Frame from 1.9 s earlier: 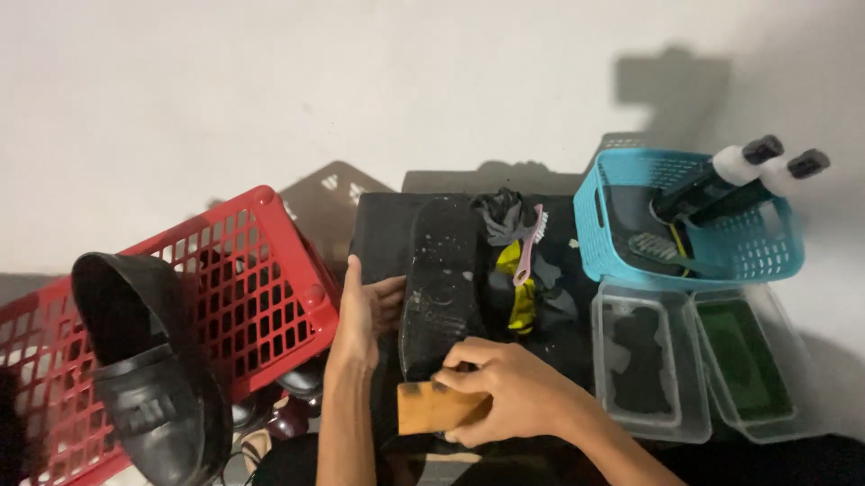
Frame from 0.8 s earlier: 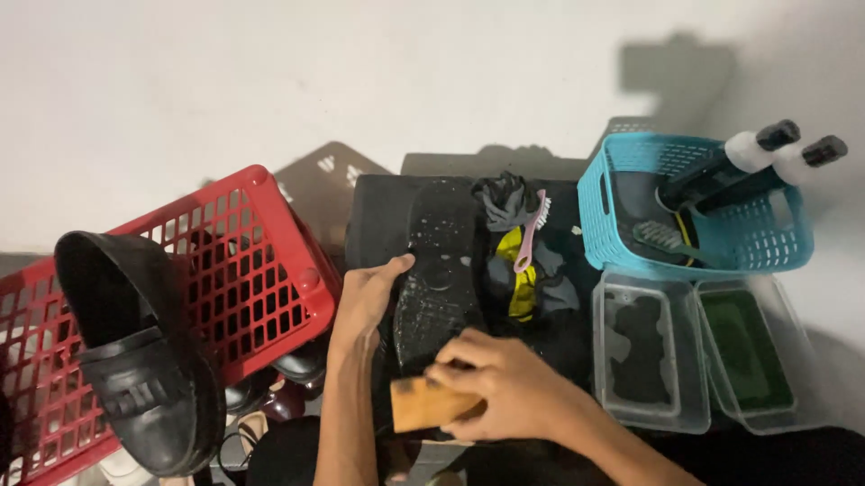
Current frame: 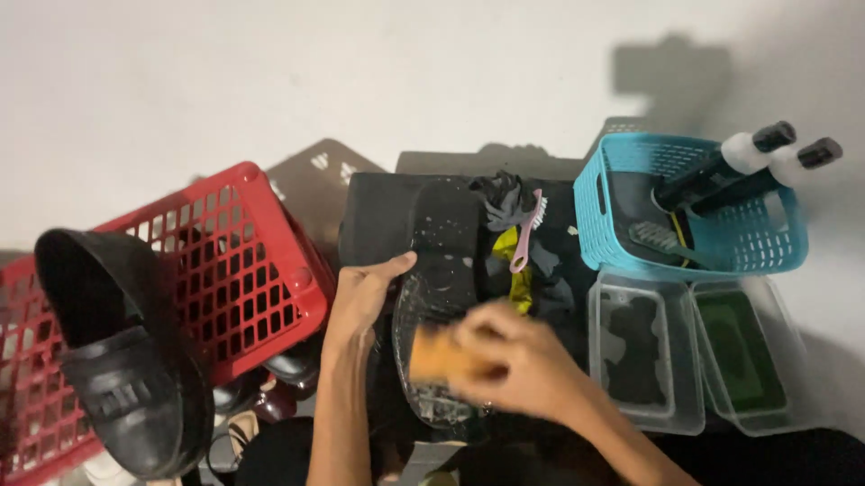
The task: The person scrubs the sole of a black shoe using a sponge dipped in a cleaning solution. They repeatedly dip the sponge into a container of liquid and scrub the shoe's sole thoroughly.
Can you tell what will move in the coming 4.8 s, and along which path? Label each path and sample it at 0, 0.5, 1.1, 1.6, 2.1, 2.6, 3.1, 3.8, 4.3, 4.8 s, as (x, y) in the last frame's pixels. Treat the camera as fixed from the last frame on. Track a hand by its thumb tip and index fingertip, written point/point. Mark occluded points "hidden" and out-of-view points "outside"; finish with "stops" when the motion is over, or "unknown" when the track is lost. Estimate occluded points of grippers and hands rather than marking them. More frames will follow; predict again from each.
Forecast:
orange-tan block scrub brush: (451, 355) (420, 350) (410, 355) (447, 366) (466, 354) (434, 335) (426, 329) (474, 346) (450, 427) (473, 399)
left hand: (414, 255)/(414, 257) (412, 256)/(413, 261) (413, 257)/(409, 255) (414, 254)/(410, 253) (412, 253)/(408, 254) (414, 254)/(410, 253) (413, 256)/(411, 256) (417, 256)/(413, 256) (415, 255)/(411, 256) (415, 256)/(409, 291)
right hand: (459, 385)/(463, 350) (425, 382)/(429, 335) (424, 386)/(431, 343) (457, 398)/(452, 346) (464, 382)/(476, 337) (433, 363)/(447, 317) (424, 362)/(440, 317) (473, 373)/(484, 331) (456, 453)/(454, 401) (475, 424)/(464, 372)

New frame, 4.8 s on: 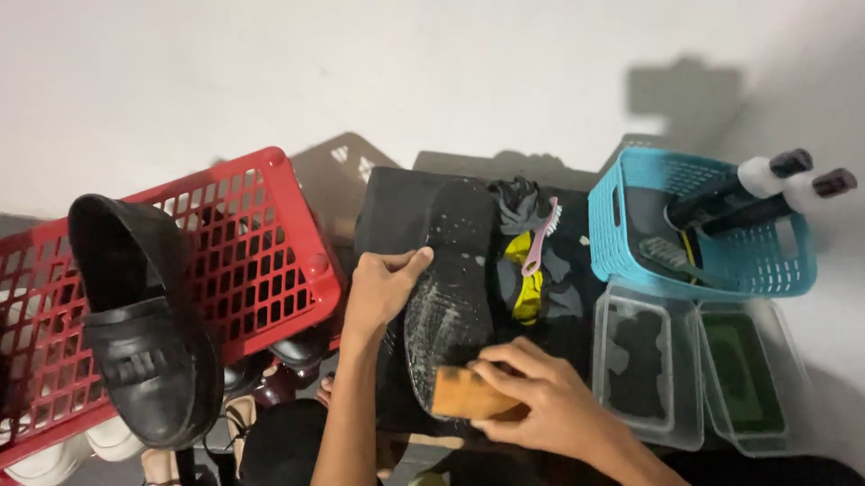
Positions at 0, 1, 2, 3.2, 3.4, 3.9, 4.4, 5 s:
black shoe with treaded sole: (450, 298) (452, 298) (453, 299) (455, 298) (451, 298) (454, 298) (455, 285) (457, 281)
orange-tan block scrub brush: (476, 394) (496, 329) (485, 383) (475, 403) (487, 360) (484, 400) (471, 325) (464, 318)
left hand: (430, 251)/(421, 286) (432, 250)/(425, 255) (430, 251)/(425, 252) (428, 247)/(394, 279) (427, 248)/(427, 251) (428, 247)/(391, 283) stops
right hand: (477, 418)/(469, 368) (491, 361)/(502, 311) (490, 419)/(480, 355) (487, 438)/(469, 380) (489, 399)/(486, 339) (501, 432)/(475, 376) (474, 362)/(479, 301) (463, 350)/(467, 291)

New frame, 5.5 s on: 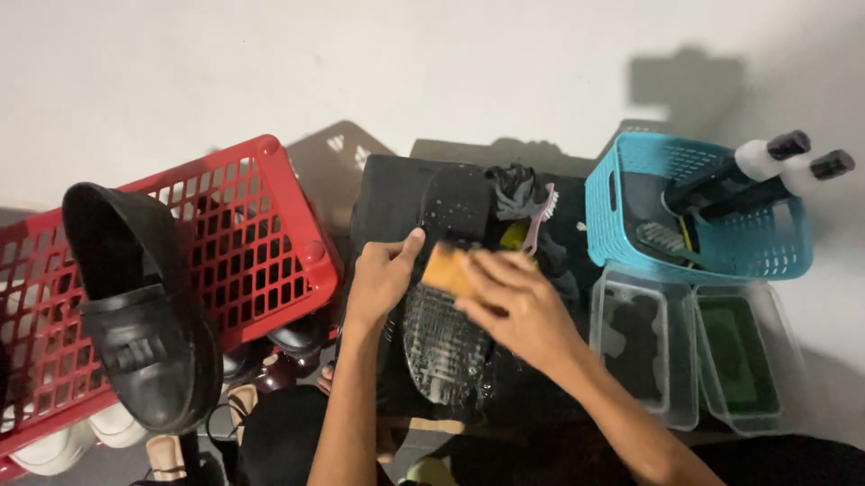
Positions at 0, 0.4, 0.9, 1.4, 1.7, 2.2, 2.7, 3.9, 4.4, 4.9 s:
black shoe with treaded sole: (447, 297) (448, 286) (448, 286) (445, 276) (445, 291) (445, 279) (447, 285) (445, 281) (446, 284) (449, 289)
orange-tan block scrub brush: (462, 274) (484, 273) (485, 269) (468, 297) (458, 266) (458, 235) (473, 259) (470, 180) (430, 222) (452, 198)
left hand: (415, 233)/(405, 279) (413, 223)/(402, 276) (419, 229)/(402, 276) (416, 226)/(405, 279) (401, 211)/(411, 248) (377, 202)/(421, 235) (411, 229)/(415, 267) (433, 245)/(422, 238) (424, 247)/(420, 244) (427, 250)/(415, 253)
right hand: (464, 303)/(459, 268) (480, 300)/(481, 263) (481, 297)/(482, 260) (465, 326)/(461, 283) (454, 287)/(454, 258) (460, 252)/(454, 221) (470, 287)/(471, 261) (466, 201)/(466, 181) (432, 245)/(422, 220) (450, 226)/(453, 205)

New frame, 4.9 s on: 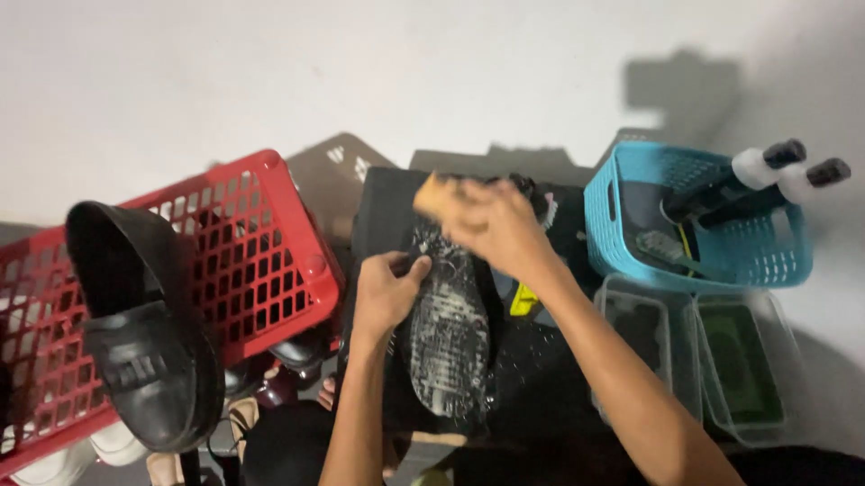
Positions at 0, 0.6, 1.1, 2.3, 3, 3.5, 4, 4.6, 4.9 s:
orange-tan block scrub brush: (451, 207) (445, 212) (458, 209) (479, 185) (459, 237) (454, 263) (460, 271) (506, 298) (496, 336)
left hand: (426, 258)/(414, 260) (420, 249)/(412, 255) (425, 251)/(417, 250) (434, 251)/(412, 237) (395, 238)/(415, 231) (391, 242)/(413, 234) (398, 238)/(418, 231) (410, 232)/(414, 235) (408, 241)/(414, 234)
right hand: (449, 234)/(452, 214) (438, 240)/(430, 202) (454, 230)/(449, 197) (468, 205)/(464, 180) (468, 266)/(445, 235) (458, 292)/(438, 264) (465, 299)/(448, 274) (503, 324)/(496, 284) (497, 366)/(489, 309)

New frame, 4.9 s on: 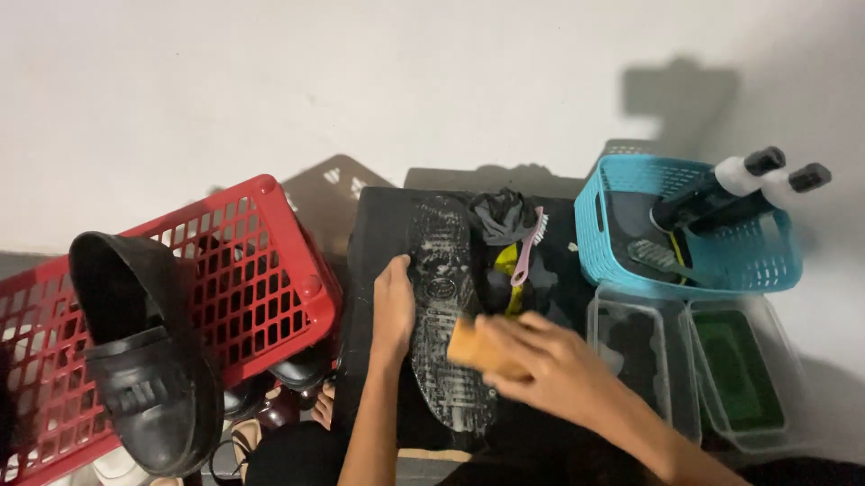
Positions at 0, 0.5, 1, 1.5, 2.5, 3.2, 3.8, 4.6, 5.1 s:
orange-tan block scrub brush: (488, 350) (491, 381) (503, 375) (484, 415) (488, 423) (472, 414) (493, 361) (470, 408) (472, 369)
left hand: (399, 259)/(406, 252) (407, 253)/(409, 247) (413, 247)/(426, 253) (423, 237)/(435, 264) (431, 236)/(432, 272) (427, 237)/(423, 271) (427, 235)/(425, 270) (427, 235)/(423, 270) (428, 233)/(433, 269)
right hand: (491, 380)/(479, 323) (491, 413)/(485, 355) (505, 406)/(500, 341) (489, 446)/(470, 378) (488, 455)/(479, 392) (472, 436)/(470, 387) (481, 391)/(484, 379) (469, 440)/(462, 374) (463, 394)/(475, 341)

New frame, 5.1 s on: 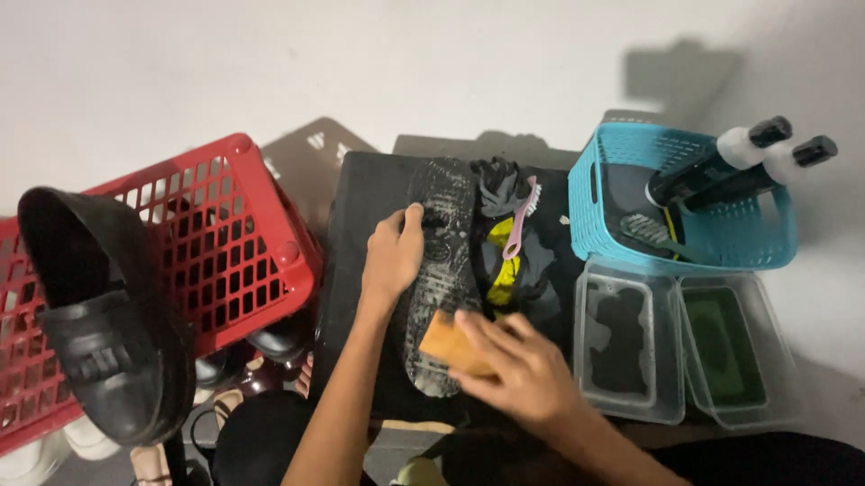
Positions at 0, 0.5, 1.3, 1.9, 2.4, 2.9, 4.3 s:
orange-tan block scrub brush: (458, 347) (457, 351) (491, 336) (500, 307) (482, 309) (469, 295) (433, 260)
left hand: (415, 203)/(421, 242) (414, 206)/(413, 244) (414, 204)/(409, 242) (406, 206)/(413, 218) (411, 199)/(428, 225) (413, 203)/(423, 231) (372, 195)/(419, 224)
right hand: (449, 372)/(462, 318) (457, 376)/(447, 348) (502, 366)/(472, 312) (500, 334)/(487, 291) (496, 340)/(476, 309) (482, 330)/(471, 304) (439, 291)/(428, 253)

